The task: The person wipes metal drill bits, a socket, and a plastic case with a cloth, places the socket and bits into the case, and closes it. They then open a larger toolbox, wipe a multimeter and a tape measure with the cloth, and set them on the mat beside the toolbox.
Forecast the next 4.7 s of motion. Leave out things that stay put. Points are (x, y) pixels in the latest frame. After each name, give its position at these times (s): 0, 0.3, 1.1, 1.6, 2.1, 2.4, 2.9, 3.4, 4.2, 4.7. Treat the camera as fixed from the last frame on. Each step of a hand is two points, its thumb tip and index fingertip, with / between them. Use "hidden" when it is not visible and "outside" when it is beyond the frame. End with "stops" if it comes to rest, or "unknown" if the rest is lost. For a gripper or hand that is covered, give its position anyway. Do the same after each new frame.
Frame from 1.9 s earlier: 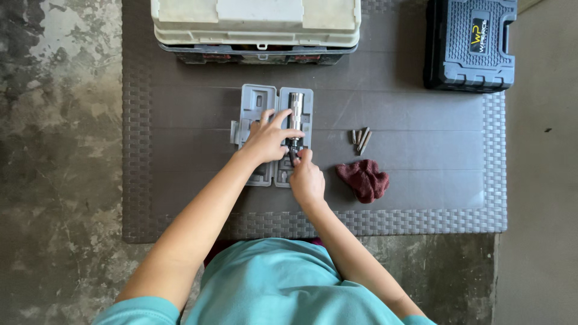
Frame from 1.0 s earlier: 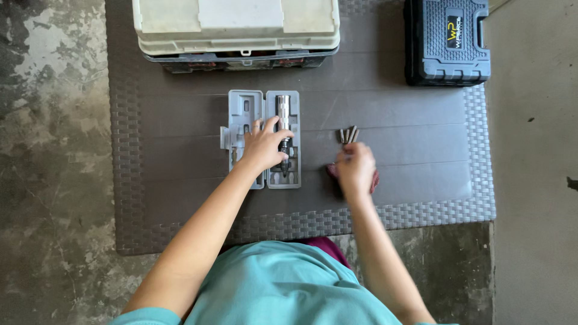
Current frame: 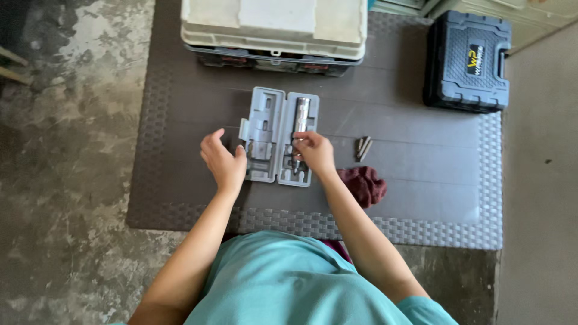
small grey plastic case: (281, 137) (283, 138) (286, 140) (286, 143) (285, 144) (287, 143) (286, 139) (284, 140) (288, 141) (294, 144)
short metal bit: (294, 141) (259, 146) (254, 150) (254, 154) (256, 153) stops
short metal bit: (360, 145) (360, 145) (360, 145) (360, 145) (360, 145) (360, 145) (360, 145) (343, 143) (316, 139) (277, 152)
left hand: (239, 148)/(224, 133) (251, 153)/(247, 144) (257, 156)/(254, 150) (256, 158)/(251, 153) (257, 156)/(253, 155) (256, 157)/(254, 153) (260, 154)/(247, 142) (287, 162)/(288, 155) (258, 163)/(245, 154) (268, 164)/(257, 158)
right hand: (295, 143)/(296, 137) (263, 147)/(265, 140) (257, 150)/(260, 144) (257, 153)/(265, 149) (258, 153)/(266, 150) (259, 152)/(265, 150) (284, 155)/(292, 149) (359, 140)/(369, 139) (320, 143)/(318, 137) (277, 148)/(278, 147)

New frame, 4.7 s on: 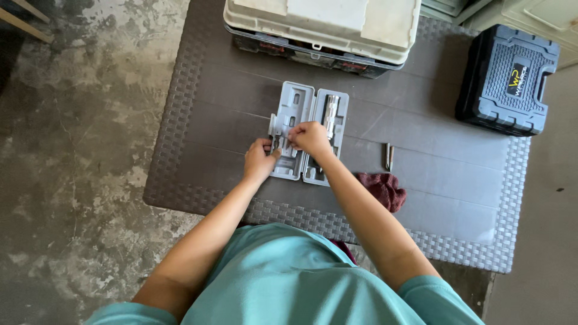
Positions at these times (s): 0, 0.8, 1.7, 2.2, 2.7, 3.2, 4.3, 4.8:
long metal bit: (387, 156) (387, 156) (387, 156) (387, 156) (387, 156) (380, 144) (312, 149) (314, 154)
left hand: (279, 150)/(269, 143) (301, 153)/(268, 135) (301, 151)/(269, 132) (299, 143)/(269, 137) (299, 147)/(264, 139) (293, 152)/(268, 136) (309, 161)/(297, 144) (313, 156)/(299, 140)
right hand: (291, 136)/(292, 135) (301, 144)/(305, 141) (302, 143)/(306, 133) (300, 139)/(303, 134) (301, 141)/(304, 135) (377, 148)/(381, 141) (313, 140)/(316, 139) (316, 150)/(331, 144)

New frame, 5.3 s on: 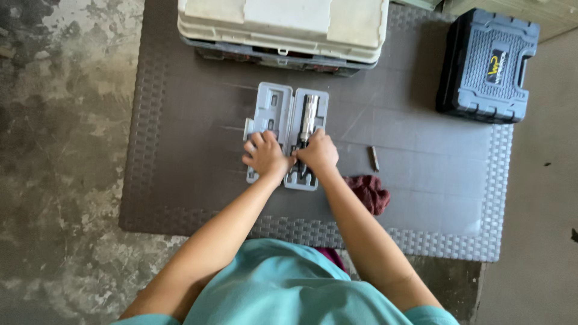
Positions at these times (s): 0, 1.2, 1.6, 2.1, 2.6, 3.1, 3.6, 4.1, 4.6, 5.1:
small grey plastic case: (288, 136) (289, 132) (288, 132) (287, 131) (287, 130) (286, 122) (302, 124) (303, 125) (304, 124) (305, 129)
maroon cloth: (368, 193) (368, 193) (368, 193) (368, 193) (368, 193) (368, 193) (368, 193) (368, 193) (368, 193) (346, 170)
short metal bit: (256, 147) (256, 147) (256, 147) (256, 147) (256, 147) (252, 126) hidden hidden hidden hidden
long metal bit: (374, 158) (323, 155) (318, 158) (317, 154) (311, 155) (311, 155) hidden hidden hidden hidden
left hand: (296, 160)/(271, 138) (297, 161)/(283, 143) (307, 156)/(296, 136) (317, 142)/(308, 112) (305, 137)/(289, 111) (254, 128)/(245, 121) (312, 159)/(302, 135) (311, 154)/(279, 129) (309, 159)/(281, 128) (305, 182)/(272, 145)
right hand: (294, 155)/(316, 139) (325, 155)/(331, 149) (321, 149)/(325, 149) (315, 147)/(322, 153) (313, 146)/(323, 149) (307, 144)/(317, 148) (318, 146)/(312, 144) (304, 136)/(318, 132) (305, 136)/(314, 130) (352, 174)/(348, 157)

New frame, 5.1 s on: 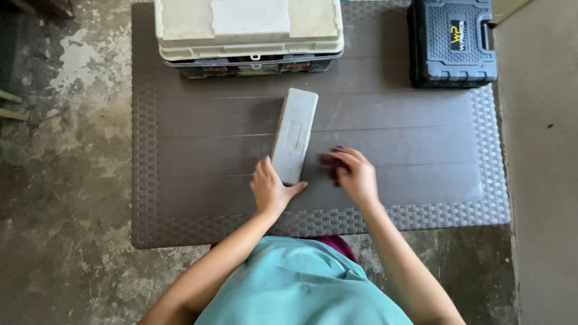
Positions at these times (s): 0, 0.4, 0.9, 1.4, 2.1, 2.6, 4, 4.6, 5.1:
small grey plastic case: (294, 136) (293, 145) (294, 140) (295, 144) (300, 146) (296, 154) (303, 151) stops
maroon cloth: (335, 163) (286, 144) (281, 166) (298, 123) (299, 154) (319, 117) (282, 168) (289, 158) (307, 140)
left hand: (303, 186)/(267, 157) (297, 193)/(269, 167) (284, 184)/(269, 164) (295, 192)/(264, 162) (291, 196)/(266, 163) (288, 194)/(264, 162) (282, 181)/(270, 164) (282, 187)/(267, 165) (286, 188)/(269, 159)
right hand: (343, 167)/(335, 152) (289, 152)/(279, 144) (278, 187)/(272, 174) (300, 133)/(293, 125) (296, 168)/(288, 158) (317, 123)/(315, 112) (276, 189)/(267, 173) (284, 178)/(275, 164) (296, 157)/(288, 148)

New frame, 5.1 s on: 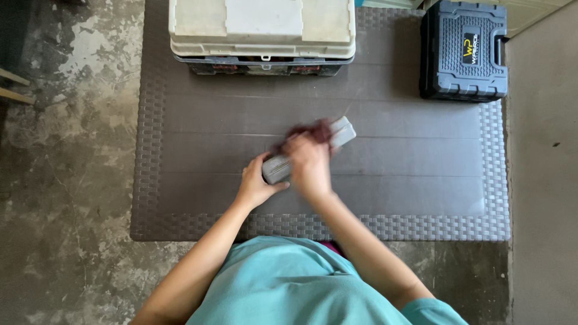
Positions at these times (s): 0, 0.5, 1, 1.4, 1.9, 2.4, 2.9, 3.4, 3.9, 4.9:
small grey plastic case: (309, 150) (309, 154) (321, 150) (307, 153) (298, 156) (297, 166) (302, 169) (295, 167) (287, 173) (265, 174)
maroon cloth: (309, 137) (350, 123) (300, 156) (342, 142) (337, 138) (351, 140) (347, 145) (343, 161) (361, 172) (280, 156)
left hand: (285, 184)/(269, 154) (291, 174)/(277, 164) (301, 177)/(278, 143) (285, 183)/(272, 137) (288, 163)/(260, 140) (278, 180)/(261, 155) (290, 188)/(276, 151) (299, 179)/(275, 133) (284, 186)/(282, 146) (276, 187)/(263, 147)
right hand: (296, 154)/(289, 144) (345, 130)/(346, 119) (298, 180)/(292, 169) (335, 147)/(328, 136) (330, 144)/(328, 133) (360, 124)/(346, 122) (344, 148)/(346, 143) (367, 153)/(359, 148) (372, 157)/(374, 154) (284, 172)/(275, 148)

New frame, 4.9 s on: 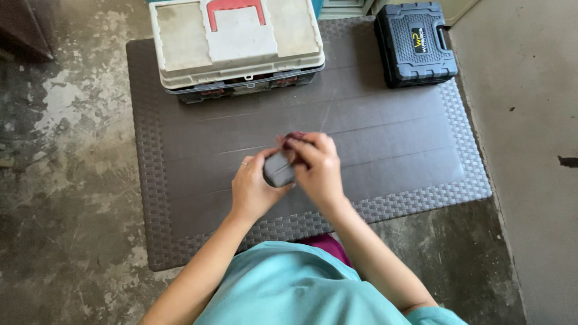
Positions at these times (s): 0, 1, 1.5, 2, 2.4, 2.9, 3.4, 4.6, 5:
small grey plastic case: (280, 170) (392, 66) (386, 51) (396, 59) stops
maroon cloth: (296, 144) (423, 161) stops
large toolbox with cream lid and red handle: (237, 44) (237, 44) (237, 44) (237, 44) (237, 44) (261, 65) (267, 93) (251, 113) (242, 102)
left hand: (289, 183)/(271, 149) (376, 100)/(394, 81) (364, 97)/(380, 84) (357, 91)/(361, 80) (249, 99)/(253, 103) (227, 105)/(228, 110) (238, 142)/(238, 146) (155, 137)/(150, 126) (130, 55)/(122, 46)
right hand: (296, 165)/(285, 143) (393, 96)/(390, 86) (382, 99)/(388, 76) (373, 90)/(378, 74) (313, 95)/(309, 99) (290, 105)/(296, 108) (304, 130)/(302, 135) (354, 115)/(362, 100) (335, 34)/(342, 14)

